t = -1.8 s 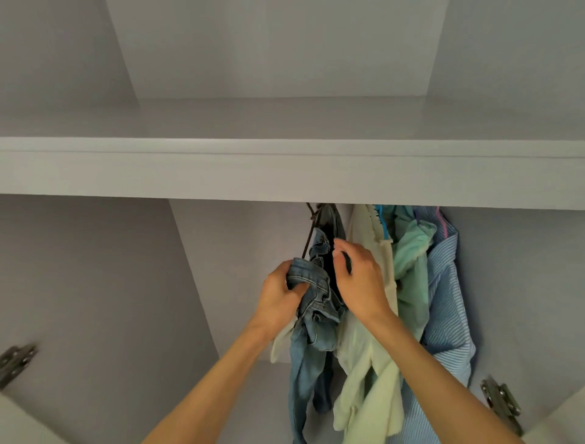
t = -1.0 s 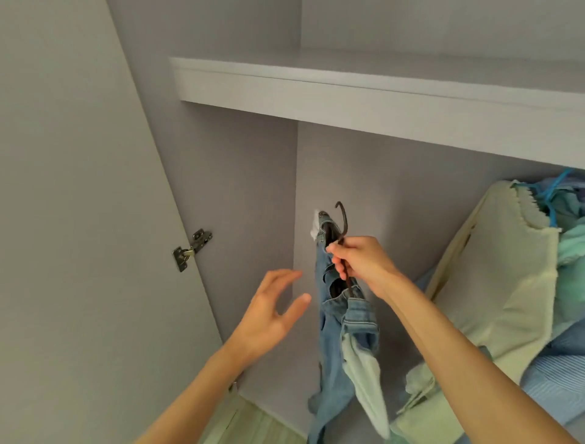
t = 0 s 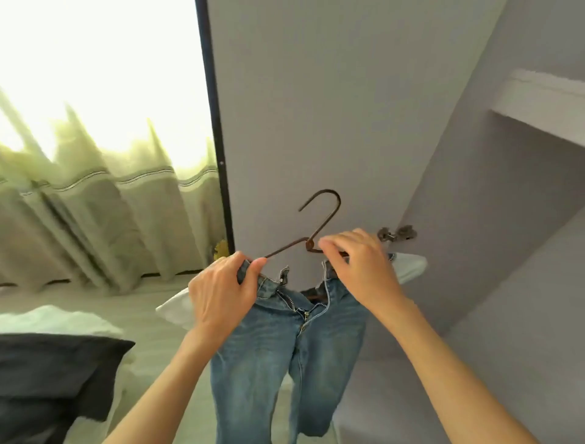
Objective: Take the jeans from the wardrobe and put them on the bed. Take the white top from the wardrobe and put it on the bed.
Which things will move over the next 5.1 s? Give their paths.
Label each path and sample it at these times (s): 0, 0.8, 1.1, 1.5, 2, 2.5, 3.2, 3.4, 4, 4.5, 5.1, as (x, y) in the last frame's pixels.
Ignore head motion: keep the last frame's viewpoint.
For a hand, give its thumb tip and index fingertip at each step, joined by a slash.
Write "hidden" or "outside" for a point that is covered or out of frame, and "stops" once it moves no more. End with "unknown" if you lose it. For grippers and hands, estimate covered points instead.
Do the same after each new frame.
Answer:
blue jeans on a dark hanger: (291, 352) outside outside outside outside outside outside stops
left hand: (261, 255)/(247, 277) outside unknown
right hand: (319, 242)/(320, 248) outside outside unknown

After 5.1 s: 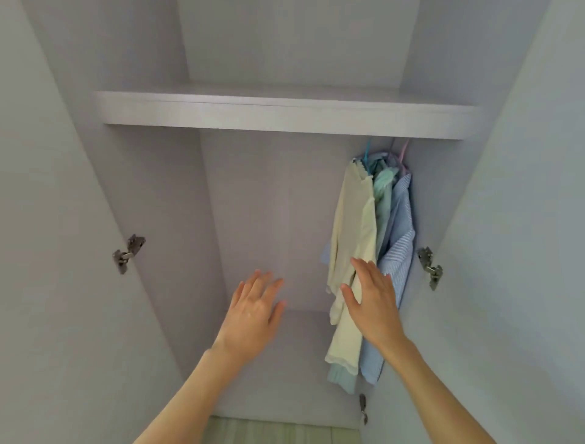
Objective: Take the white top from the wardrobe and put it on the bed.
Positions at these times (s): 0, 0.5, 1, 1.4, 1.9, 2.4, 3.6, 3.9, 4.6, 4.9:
white long-sleeved top on a blue hanger: (353, 247) (353, 247) (355, 234) (354, 232) (376, 280) (357, 361) hidden hidden hidden hidden
left hand: (281, 304)/(279, 291) (367, 242)/(360, 242) (376, 218)/(367, 205) (376, 216)/(367, 199) (334, 239)/(332, 228) (320, 284)/(318, 280) unknown
right hand: (342, 281)/(352, 259) (385, 208)/(382, 205) (366, 187)/(367, 195) (369, 182)/(366, 186) (398, 219)/(393, 222) (408, 306)/(418, 323) unknown

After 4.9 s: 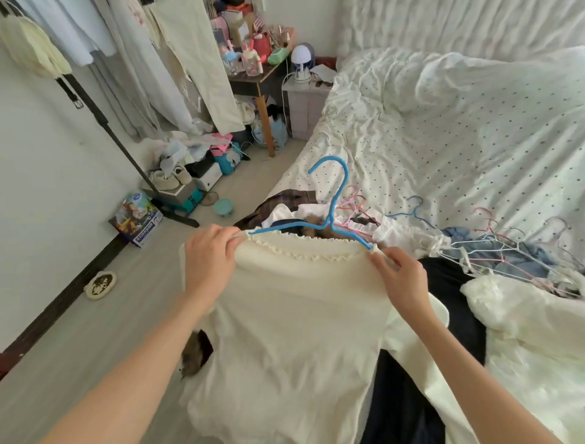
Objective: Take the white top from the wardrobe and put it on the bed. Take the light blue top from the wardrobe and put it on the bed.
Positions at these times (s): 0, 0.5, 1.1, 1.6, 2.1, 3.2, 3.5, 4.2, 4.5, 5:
white long-sleeved top on a blue hanger: (292, 339) (309, 293) (311, 300) (318, 315) (318, 315) hidden hidden hidden hidden hidden
left hand: (234, 237)/(236, 233) (283, 213)/(281, 214) (281, 239)/(284, 232) (324, 329)/(334, 317) outside unknown
right hand: (370, 251)/(374, 258) (365, 231)/(364, 234) (366, 262)/(372, 253) (373, 381)/(394, 378) outside unknown

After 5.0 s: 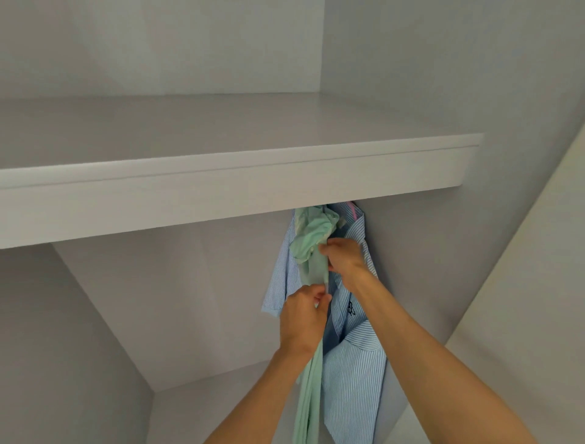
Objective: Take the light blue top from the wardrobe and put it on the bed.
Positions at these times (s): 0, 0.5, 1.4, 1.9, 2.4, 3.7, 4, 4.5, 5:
light blue top on a purple hanger: (314, 279) (326, 299) (325, 348) (331, 386) (281, 394) outside outside hidden hidden
left hand: (326, 292)/(330, 297) (325, 312)/(325, 309) (220, 304)/(216, 283) (218, 315)/(222, 293) (113, 345)/(126, 348) unknown
right hand: (321, 250)/(316, 252) (337, 249)/(333, 253) (348, 317)/(343, 326) (347, 339)/(342, 343) (292, 342)/(281, 352) outside unknown

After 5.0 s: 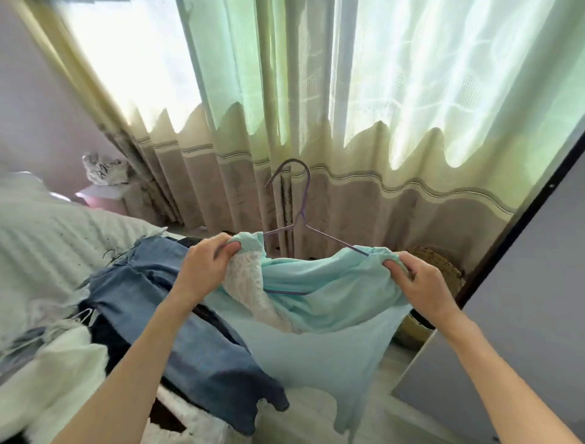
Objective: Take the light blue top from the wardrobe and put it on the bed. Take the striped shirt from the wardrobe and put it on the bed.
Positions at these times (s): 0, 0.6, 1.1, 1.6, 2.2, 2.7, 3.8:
light blue top on a purple hanger: (315, 334) (231, 272) (158, 243) (164, 284) (161, 287) (261, 349) (261, 349)
left hand: (239, 239)/(234, 252) (83, 182)/(64, 196) outside (95, 280)/(94, 292) (99, 281)/(97, 283) (131, 291)/(128, 292) (483, 415)/(498, 391)
right hand: (384, 259)/(383, 268) (250, 137)/(258, 140) (142, 122)/(144, 118) (166, 234)/(172, 233) (157, 239)/(162, 237) (185, 251)/(187, 242) outside

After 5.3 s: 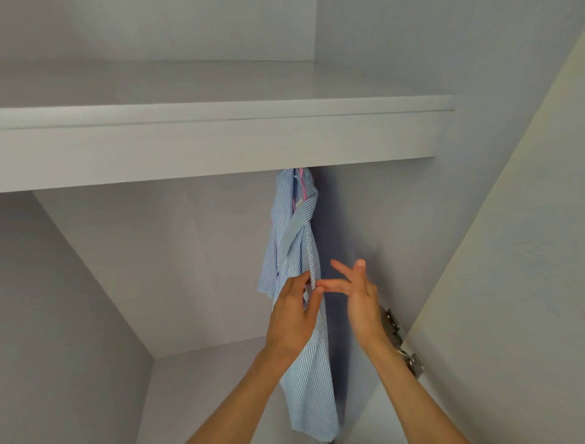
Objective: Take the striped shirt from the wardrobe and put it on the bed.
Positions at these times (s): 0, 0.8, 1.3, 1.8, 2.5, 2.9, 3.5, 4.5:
blue striped shirt on a pink hanger: (302, 293) (277, 277) (291, 335) outside hidden hidden hidden hidden
left hand: (318, 285)/(311, 269) (290, 283)/(287, 279) (240, 339)/(243, 332) outside outside unknown
right hand: (356, 258)/(315, 282) (296, 207)/(297, 214) (286, 269)/(280, 279) (169, 364)/(185, 369) outside unknown

